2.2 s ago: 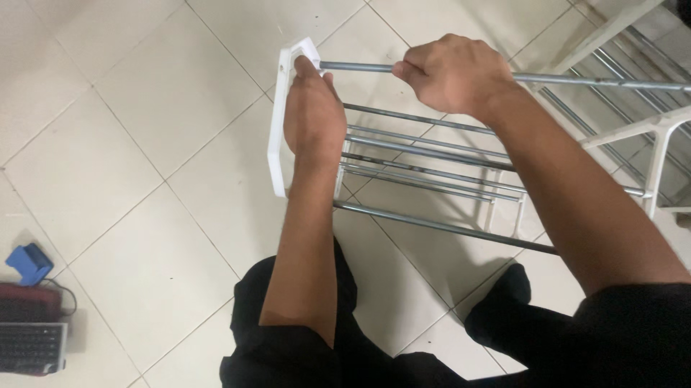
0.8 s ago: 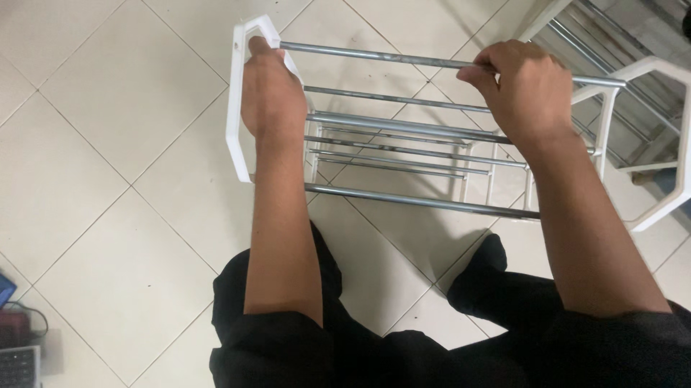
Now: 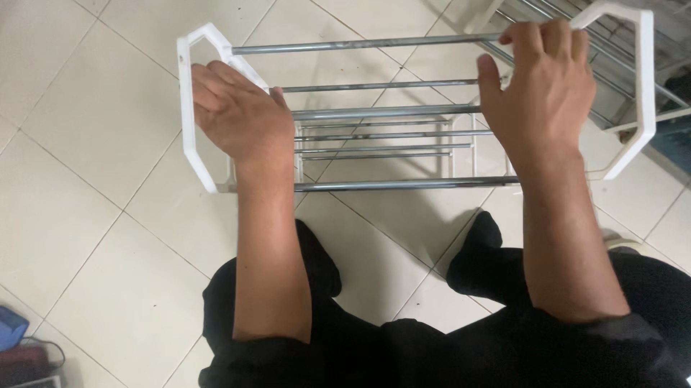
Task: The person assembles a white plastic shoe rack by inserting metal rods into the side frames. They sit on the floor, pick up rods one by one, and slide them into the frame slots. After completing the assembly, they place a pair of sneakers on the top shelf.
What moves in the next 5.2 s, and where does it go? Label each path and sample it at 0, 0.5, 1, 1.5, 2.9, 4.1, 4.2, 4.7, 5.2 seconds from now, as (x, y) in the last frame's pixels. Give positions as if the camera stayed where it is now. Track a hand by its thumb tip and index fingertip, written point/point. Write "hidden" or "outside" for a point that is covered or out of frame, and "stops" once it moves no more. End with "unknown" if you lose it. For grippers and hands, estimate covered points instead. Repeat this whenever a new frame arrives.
white shoe rack with metal rods: (394, 119) (402, 125) (408, 134) (402, 162) (420, 146) (412, 131) (397, 147) stops
left hand: (275, 83)/(215, 75) (538, 65)/(563, 27) (571, 62)/(561, 55) (561, 52)/(530, 62) (338, 126)/(262, 128) (362, 102)/(305, 77) (393, 122)/(354, 92) (675, 294)/(671, 272) outside
right hand: (495, 69)/(513, 51) (542, 100)/(591, 59) (609, 22)/(597, 31) (602, 26)/(587, 35) (523, 41)/(574, 57) (495, 67)/(548, 39) (484, 102)/(537, 58) outside (577, 340)/(603, 324)

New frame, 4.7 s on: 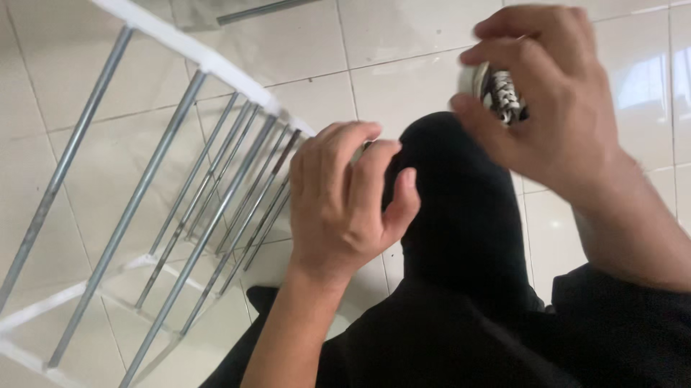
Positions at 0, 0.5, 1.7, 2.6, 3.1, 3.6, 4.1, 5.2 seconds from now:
white shoe rack with metal rods: (162, 216) (162, 216) (162, 216) (117, 224) (105, 217) (91, 233) (113, 206) outside
pair of black and white sneakers: (501, 95) (501, 95) outside outside (94, 119) (136, 94) (118, 80) outside
left hand: (406, 163)/(386, 147) (471, 54)/(458, 29) (344, 150)/(316, 134) (184, 261)/(139, 274) (172, 253)/(151, 283) (91, 387)/outside (107, 366)/(116, 350) outside
right hand: (471, 102)/(480, 68) (481, 147)/(487, 116) (464, 29)/outside (214, 266)/(188, 211) (213, 229)/(192, 189) (249, 222)/(185, 151) (287, 107)/(263, 54) outside

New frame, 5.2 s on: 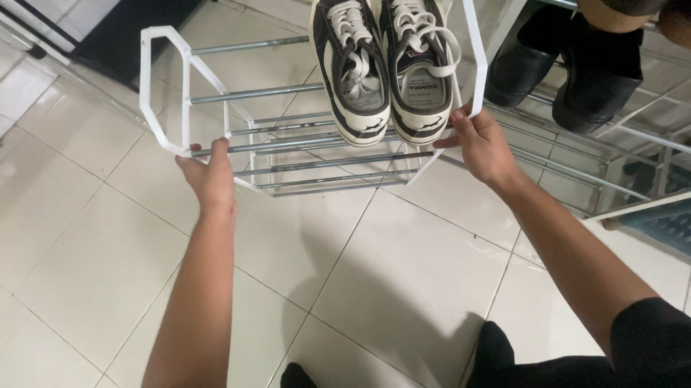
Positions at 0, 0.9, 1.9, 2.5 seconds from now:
white shoe rack with metal rods: (318, 113) (353, 66) (390, 40) (404, 45)
pair of black and white sneakers: (383, 59) (414, 21) outside outside
left hand: (221, 141)/(198, 142) (280, 74)/(224, 72) (366, 43)/(350, 23) (298, 87)/(344, 30)
right hand: (458, 110)/(448, 119) (473, 75)/(463, 76) (490, 59)/(484, 57) (489, 128)/(529, 91)

